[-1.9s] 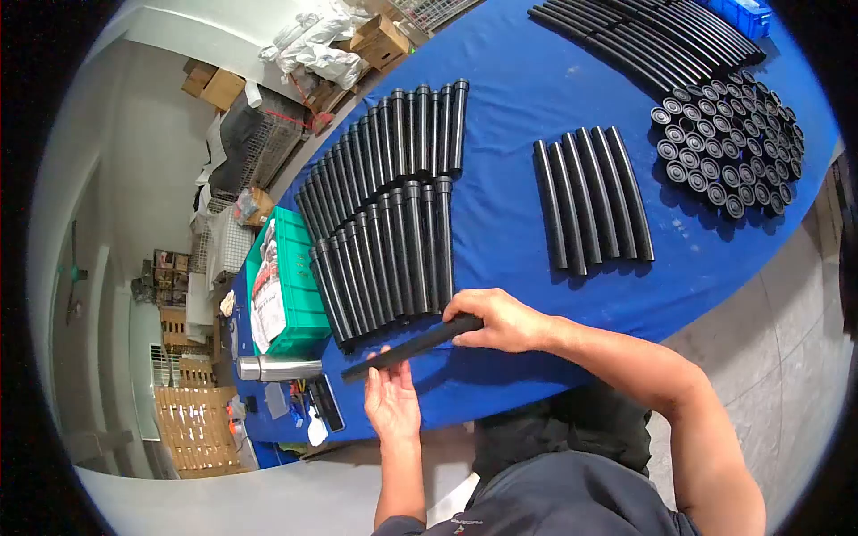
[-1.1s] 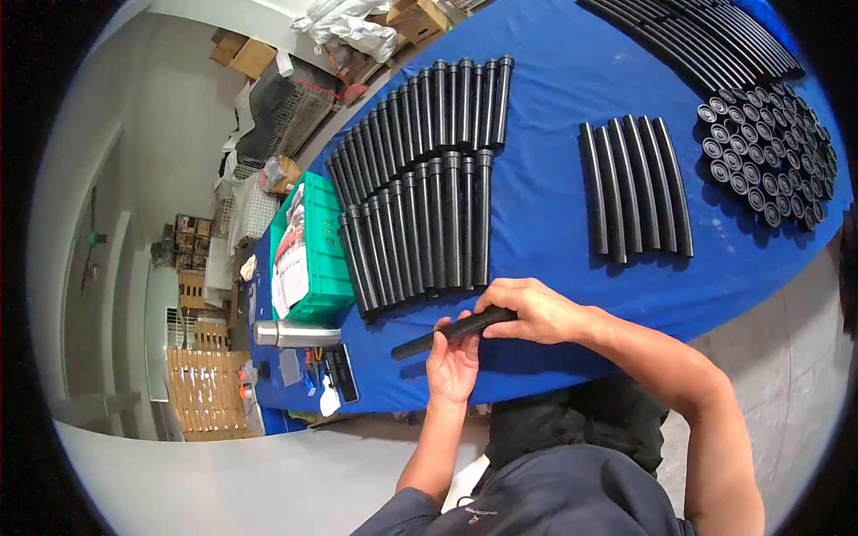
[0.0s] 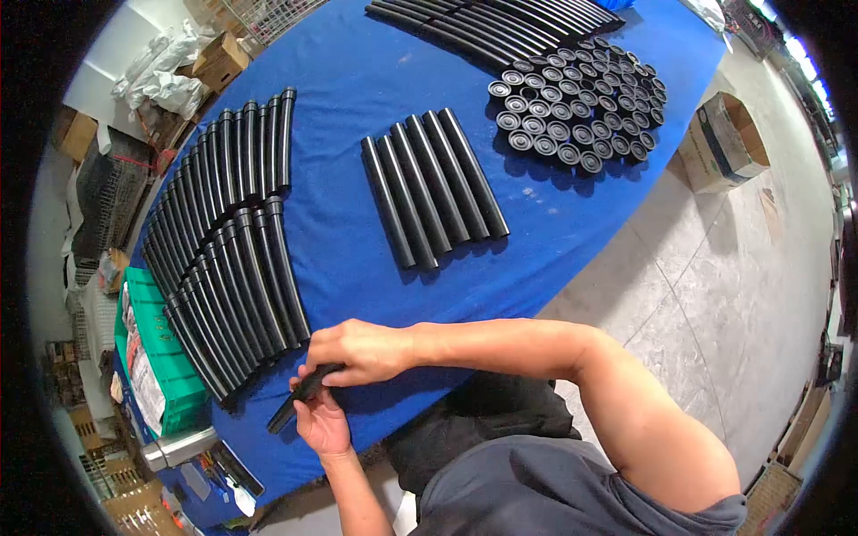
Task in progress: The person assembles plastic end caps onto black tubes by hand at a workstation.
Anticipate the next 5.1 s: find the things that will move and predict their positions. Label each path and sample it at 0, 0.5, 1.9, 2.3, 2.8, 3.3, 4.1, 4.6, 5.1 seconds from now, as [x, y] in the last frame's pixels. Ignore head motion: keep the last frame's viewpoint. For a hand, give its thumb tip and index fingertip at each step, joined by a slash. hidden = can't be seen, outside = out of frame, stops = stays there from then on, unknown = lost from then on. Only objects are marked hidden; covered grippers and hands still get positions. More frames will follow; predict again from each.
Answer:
black tube with end cap: [304, 391] [305, 391] [301, 393] [296, 394] [304, 393] [302, 393] [328, 369] [322, 370] [206, 339]
left hand: [291, 404]/[290, 379] [284, 405]/[288, 382] [285, 408]/[283, 387] [288, 409]/[283, 386] [294, 412]/[286, 388] [289, 410]/[281, 385] [357, 416]/[332, 390] [349, 411]/[322, 383] [229, 369]/[206, 355]
right hand: [334, 386]/[313, 371] [336, 394]/[309, 379] [331, 389]/[318, 375] [336, 392]/[316, 377] [338, 388]/[318, 368] [332, 385]/[314, 364] [310, 340]/[304, 310] [311, 343]/[306, 325] [309, 345]/[304, 328]

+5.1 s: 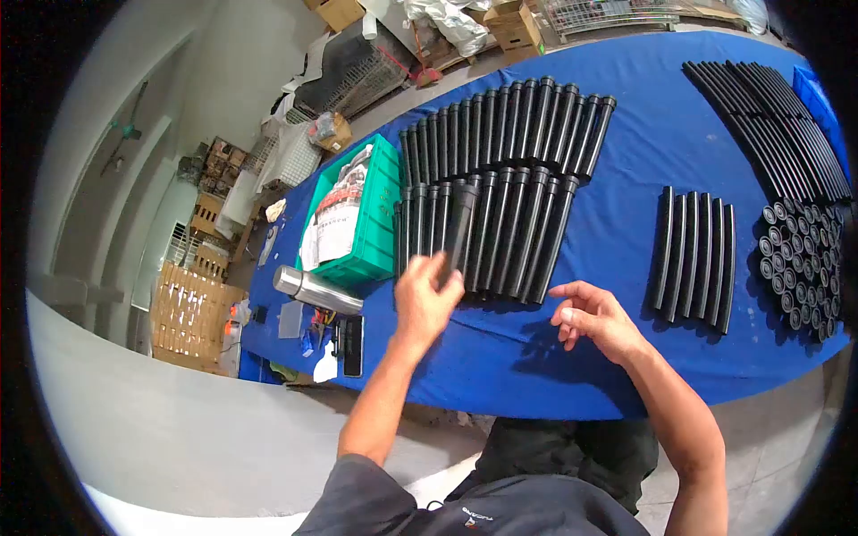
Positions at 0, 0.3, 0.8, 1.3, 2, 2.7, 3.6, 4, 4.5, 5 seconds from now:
black tube with end cap: [456, 241] [427, 229] stops
black plastic tube: [664, 248] [664, 248] [664, 248] [664, 248] [664, 248] [664, 248] [648, 243] [596, 303] [552, 335] [490, 350]
round black end cap: [819, 334] [819, 334] [819, 334] [819, 334] [804, 323] [795, 317] [691, 390] [691, 358] stops
left hand: [457, 277]/[444, 252] [437, 235]/[430, 210] [437, 234]/[430, 211] [474, 242]/[470, 229] [571, 315]/[568, 321] [577, 317]/[573, 318] [650, 263]/[649, 233] [581, 341]/[594, 296] [542, 361]/[543, 321] [477, 369]/[476, 349]
right hand: [562, 311]/[553, 295] [562, 314]/[552, 300] [561, 314]/[551, 303] [559, 327]/[555, 326] [776, 301]/[778, 286] [783, 331]/[799, 310] [680, 399]/[701, 369] [680, 370]/[704, 341] [584, 356]/[598, 325] [558, 304]/[557, 298]

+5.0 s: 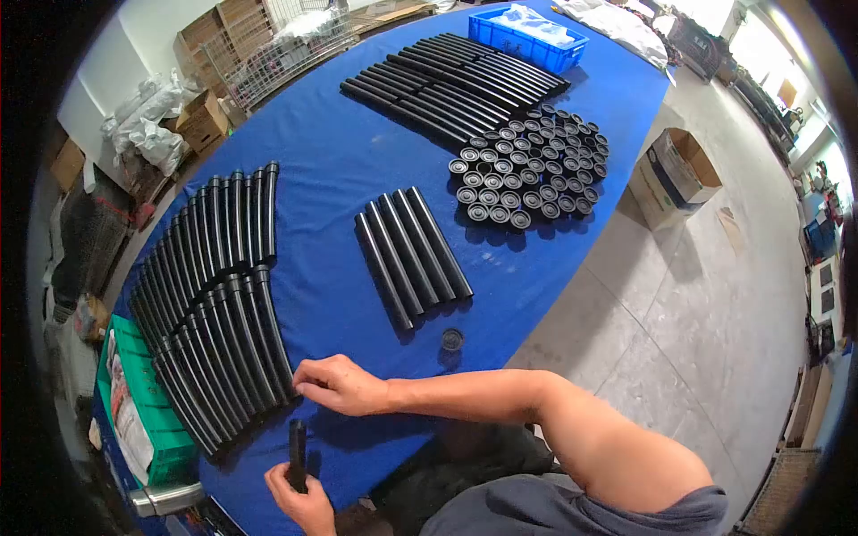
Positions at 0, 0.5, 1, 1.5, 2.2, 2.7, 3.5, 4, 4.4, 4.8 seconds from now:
black plastic tube: [298, 458] [312, 441] [320, 441] [280, 460] [307, 448] [313, 437] [315, 440] [312, 437] [309, 437] [264, 455]
left hand: [304, 480]/[287, 466] [313, 455]/[297, 439] [328, 456]/[313, 438] [300, 460]/[279, 447] [313, 459]/[291, 452] [315, 451]/[299, 436] [322, 456]/[301, 444] [322, 457]/[302, 442] [320, 456]/[301, 440] [287, 457]/[272, 440]
right hand: [302, 391]/[300, 387] [327, 444]/[296, 431] [337, 449]/[302, 435] [342, 461]/[297, 427] [335, 442]/[314, 434] [336, 443]/[303, 437] [339, 440]/[309, 435] [333, 441]/[304, 430] [330, 439]/[307, 428] [342, 451]/[301, 428]

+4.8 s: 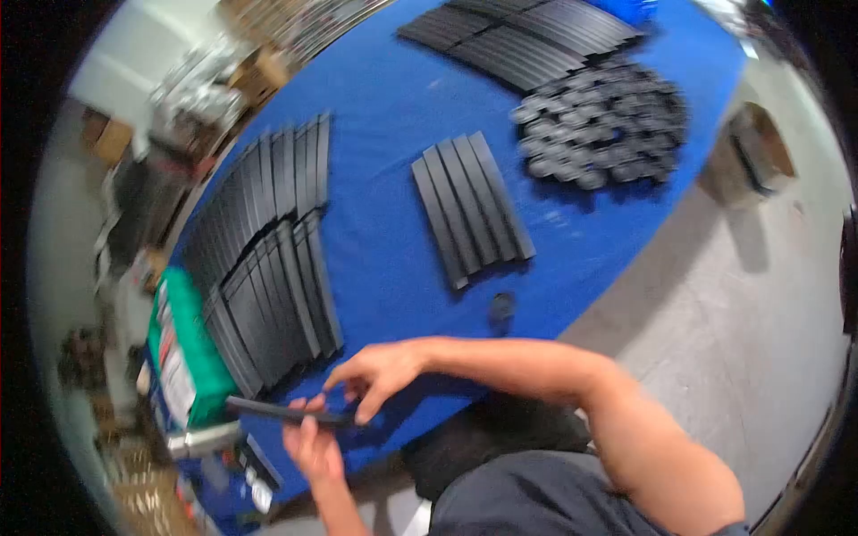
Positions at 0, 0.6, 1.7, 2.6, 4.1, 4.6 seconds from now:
black plastic tube: [291, 414] [331, 411] [328, 401] [339, 411] [311, 415] [302, 417]
round black end cap: [501, 306] [501, 306] [501, 306] [501, 306] [466, 317] [337, 368]
left hand: [312, 419]/[301, 400] [314, 423]/[329, 407] [340, 427]/[355, 407] [325, 422]/[339, 400] [327, 414]/[313, 393] [308, 415]/[299, 398]
right hand: [367, 421]/[331, 391] [364, 411]/[328, 396] [355, 397]/[338, 383] [359, 409]/[340, 394] [468, 333]/[454, 306] [344, 385]/[329, 369]

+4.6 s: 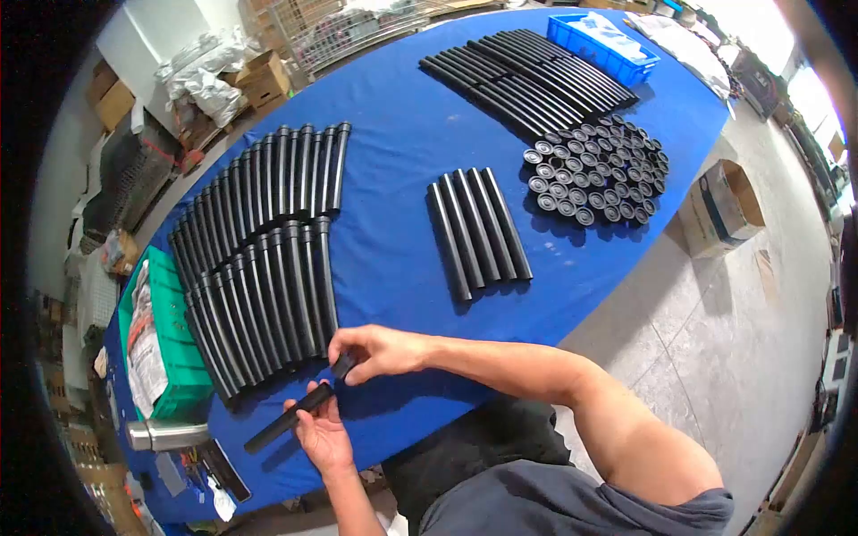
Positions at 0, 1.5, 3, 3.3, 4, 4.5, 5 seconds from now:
black plastic tube: [291, 417] [302, 404] [320, 402] stops
round black end cap: [343, 364] [358, 373] [374, 366] [372, 367] [370, 374] stops
left hand: [298, 415]/[290, 397] [321, 397]/[311, 385] [309, 414]/[301, 402] stops
right hand: [348, 383]/[333, 366] [362, 385]/[349, 366] [365, 386]/[359, 368] [367, 387]/[356, 367] [363, 393]/[362, 373] stops

